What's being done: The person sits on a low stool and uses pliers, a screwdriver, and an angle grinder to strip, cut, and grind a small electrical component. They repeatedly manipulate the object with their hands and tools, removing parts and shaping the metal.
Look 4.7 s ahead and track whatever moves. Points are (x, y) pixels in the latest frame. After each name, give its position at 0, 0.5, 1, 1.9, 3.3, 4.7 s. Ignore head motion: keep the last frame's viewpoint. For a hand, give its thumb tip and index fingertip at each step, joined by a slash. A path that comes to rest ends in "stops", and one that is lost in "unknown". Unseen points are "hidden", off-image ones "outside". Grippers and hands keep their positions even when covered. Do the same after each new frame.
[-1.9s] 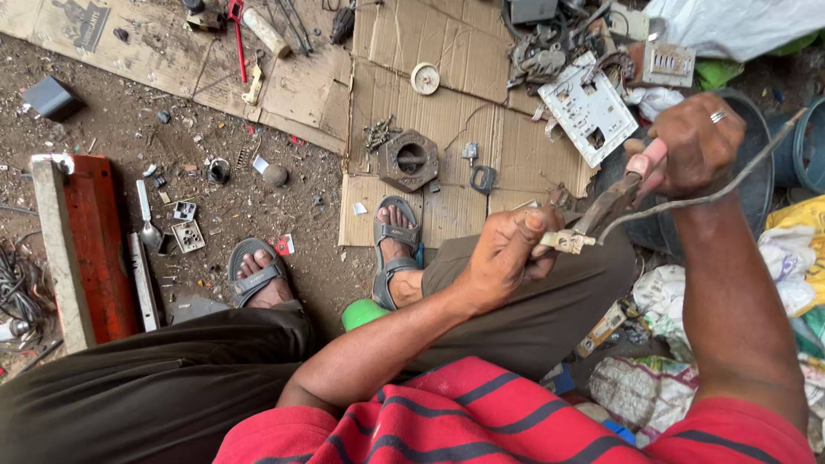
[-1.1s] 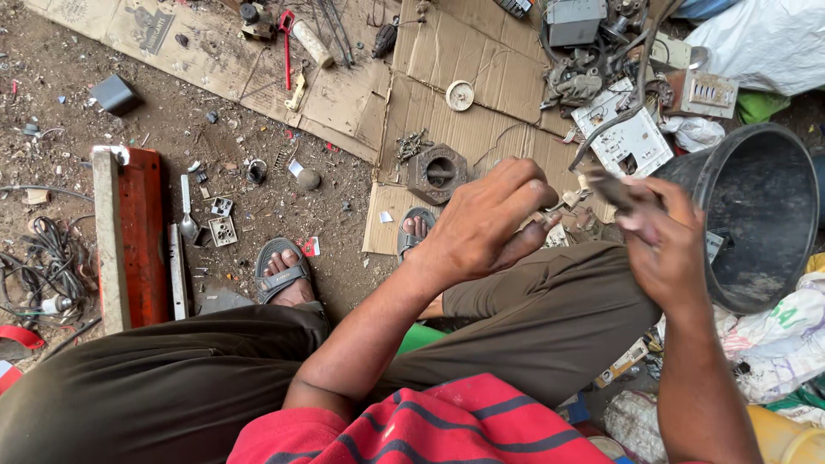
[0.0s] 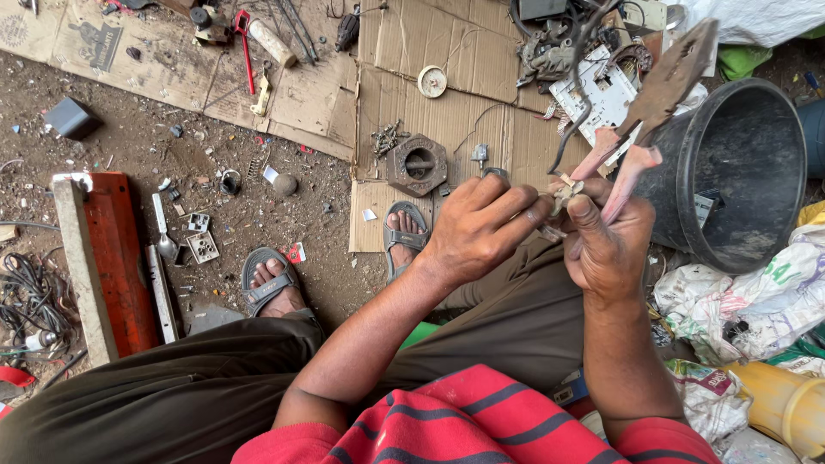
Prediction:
pink-handled pliers: (642, 122) (639, 130) (615, 134) (595, 116) (594, 164) (565, 180)
small metal electrical contact bracket: (562, 200) (561, 199) (556, 196) (547, 200) hidden (450, 156)
short grey wire: (579, 88) (580, 94) (591, 104) (549, 118) (461, 96) (426, 96)
left hand: (528, 227)/(545, 198) (523, 223)/(537, 201) (512, 223)/(524, 207) (508, 223)/(527, 202) (466, 172)/(471, 168) (453, 170)/(455, 150)
right hand: (581, 203)/(566, 184) (560, 214)/(565, 186) (550, 205)/(560, 186) (557, 210)/(540, 186) (613, 191)/(628, 183) (575, 219)/(564, 187)

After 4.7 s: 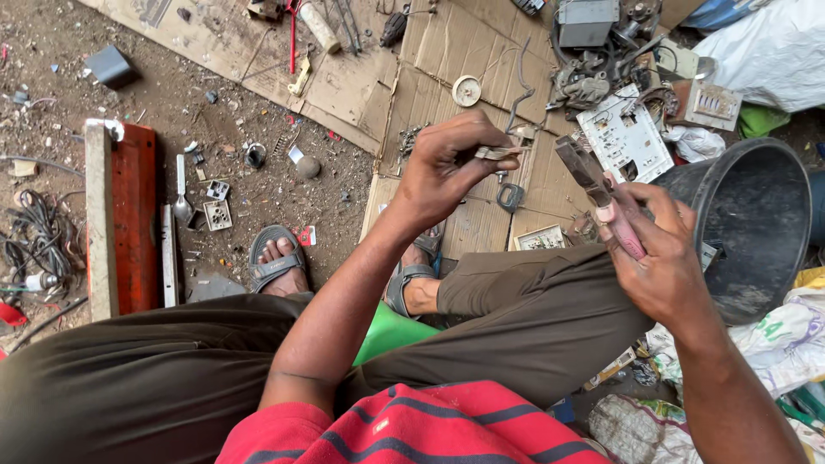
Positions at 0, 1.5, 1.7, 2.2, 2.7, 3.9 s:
small metal electrical contact bracket: (500, 152) (529, 172) (533, 173) (536, 186) (539, 191) hidden
left hand: (500, 166)/(507, 147) (515, 168)/(501, 194) (527, 182)/(507, 199) (517, 189)/(534, 171) (514, 198)/(534, 172) (514, 180)/(529, 164)
right hand: (607, 235)/(601, 202) (636, 242)/(643, 200) (628, 240)/(639, 194) (646, 241)/(634, 204) (649, 235)/(649, 218) (619, 256)/(620, 217)

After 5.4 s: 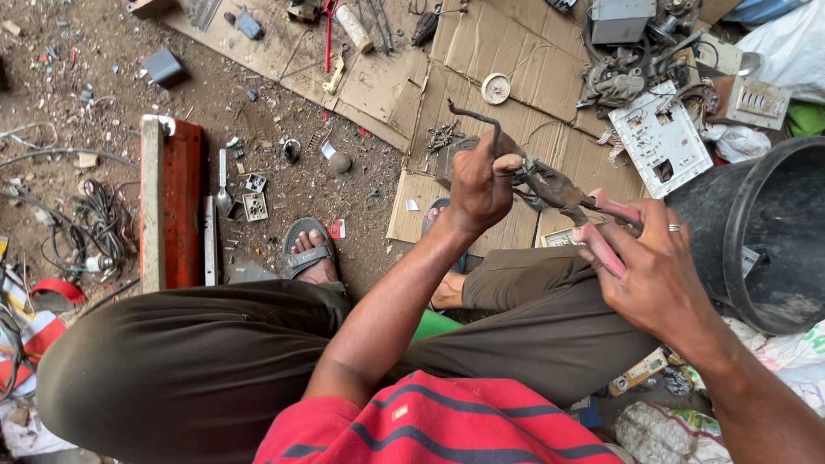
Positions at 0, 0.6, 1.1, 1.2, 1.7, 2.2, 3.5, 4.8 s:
pink-handled pliers: (575, 209) (571, 212) (573, 210) (581, 201) (575, 167) (530, 193) (502, 232) (502, 232)
small metal electrical contact bracket: hidden (517, 178) (508, 166) (495, 161) (483, 174) (414, 180) (402, 184) (472, 205)
short grey wire: (485, 119) (492, 98) (485, 75) (481, 74) (496, 91) (422, 127) (414, 136) (494, 127)
small metal terminal piece: hidden hidden (521, 162) (527, 166) (517, 146) (432, 157) (466, 184) hidden
left hand: (511, 153)/(511, 151) (516, 147)/(513, 154) (492, 120)/(516, 153) (484, 117)/(514, 146) (500, 130)/(512, 150) (427, 156)/(429, 157) (401, 156)/(408, 174) (472, 169)/(484, 185)
right hand: (587, 254)/(583, 228) (580, 265)/(578, 236) (590, 260)/(576, 262) (593, 249)/(573, 233) (616, 206)/(590, 186) (522, 223)/(524, 199) (473, 184)/(470, 184) (475, 187)/(471, 171)

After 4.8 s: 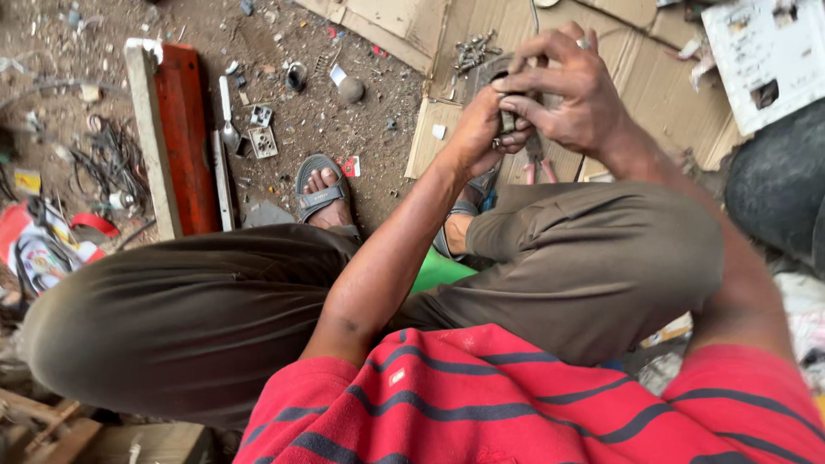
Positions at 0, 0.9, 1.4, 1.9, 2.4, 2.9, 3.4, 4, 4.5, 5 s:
small metal electrical contact bracket: (507, 122) (444, 73) (440, 66) (444, 67) (467, 72) (496, 74) (505, 76) (539, 77) (545, 81) (551, 93)
short grey wire: (534, 18) hidden hidden hidden (462, 29) (451, 41) (455, 42) (469, 41) (473, 50) (474, 62)
small metal terminal piece: hidden (512, 63) (512, 62) (494, 57) (475, 52) (472, 57) (466, 57) (499, 61) (516, 69) (517, 80)
left hand: (509, 77)/(523, 97) (442, 37)/(452, 63) (438, 33)/(449, 55) (443, 32)/(455, 52) (462, 30)/(479, 53) (460, 41)/(475, 58) (460, 44)/(470, 60) (490, 52)/(520, 43) (518, 67)/(531, 43) (517, 92)/(522, 63)
right hand: (507, 102)/(501, 81) (520, 62)/(516, 48) (520, 58)/(512, 50) (515, 28)/(519, 19) (468, 96)/(481, 65) (517, 79)/(516, 68) (526, 80)/(528, 68) (560, 69)/(554, 65) (525, 75)/(529, 70) (531, 82)/(532, 85)

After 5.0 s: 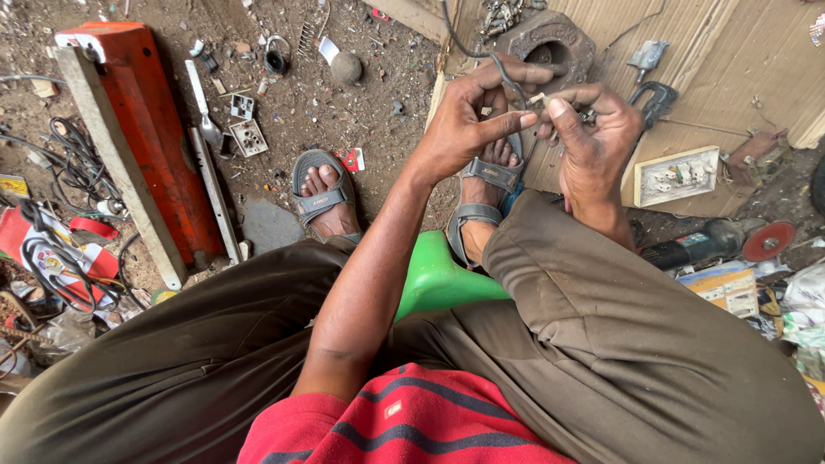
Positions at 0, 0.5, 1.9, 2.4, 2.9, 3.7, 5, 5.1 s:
small metal electrical contact bracket: (583, 117) hidden hidden hidden hidden hidden (572, 82) (578, 84)
short grey wire: (480, 54) (447, 111) (546, 49) outside outside outside hidden hidden
small metal terminal piece: (536, 99) hidden hidden hidden hidden (472, 59) hidden hidden
left hand: (534, 120)/(544, 74) (440, 87)/(440, 100) (485, 88)/(482, 97) outside outside (466, 37)/(475, 51) outside (474, 3)/outside
right hand: (555, 103)/(557, 102) (458, 132)/(454, 113) (521, 42)/(518, 49) (532, 100)/(525, 97) (534, 90)/(528, 87) (474, 112)/(473, 103) (575, 84)/(579, 47) (582, 85)/(587, 51)

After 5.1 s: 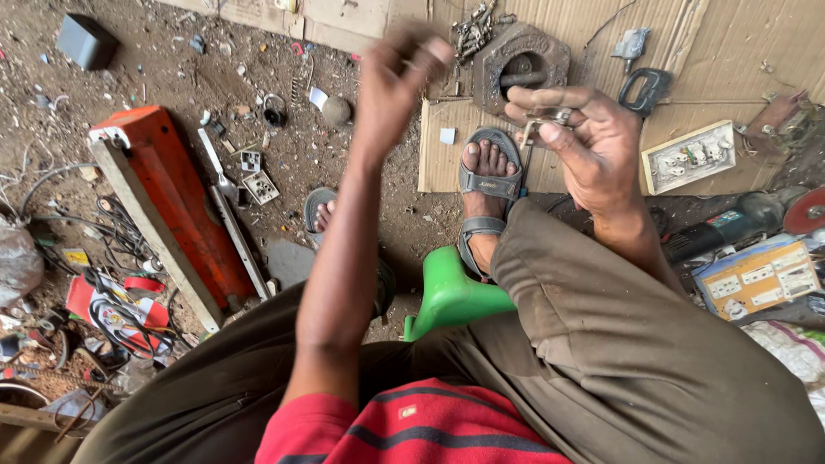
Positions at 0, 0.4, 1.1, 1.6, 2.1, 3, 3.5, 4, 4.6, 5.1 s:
small metal electrical contact bracket: (539, 125) (570, 137) (576, 155) (531, 154) (539, 139) (547, 134) (528, 122) (534, 105) (540, 86) (551, 99)
angle grinder with red disc: (732, 226) (732, 226) (732, 226) (732, 226) (732, 226) (732, 226) (732, 226) (732, 226) (732, 226) (741, 239)
left hand: (436, 57)/(433, 40) (544, 155)/(550, 104) (560, 183)/(570, 121) (532, 149)/(537, 135) (532, 153)/(525, 134) (542, 149)/(537, 113) (528, 144)/(521, 103) (549, 102)/(536, 69) (544, 117)/(532, 73) (566, 196)/(561, 170)
right hand: (543, 125)/(541, 95) (577, 137)/(588, 121) (593, 150)/(608, 132) (545, 146)/(548, 120) (555, 149)/(555, 131) (564, 137)/(570, 123) (545, 114)/(547, 105) (587, 133)/(589, 120) (723, 226)/(757, 239) (709, 238)/(710, 231)

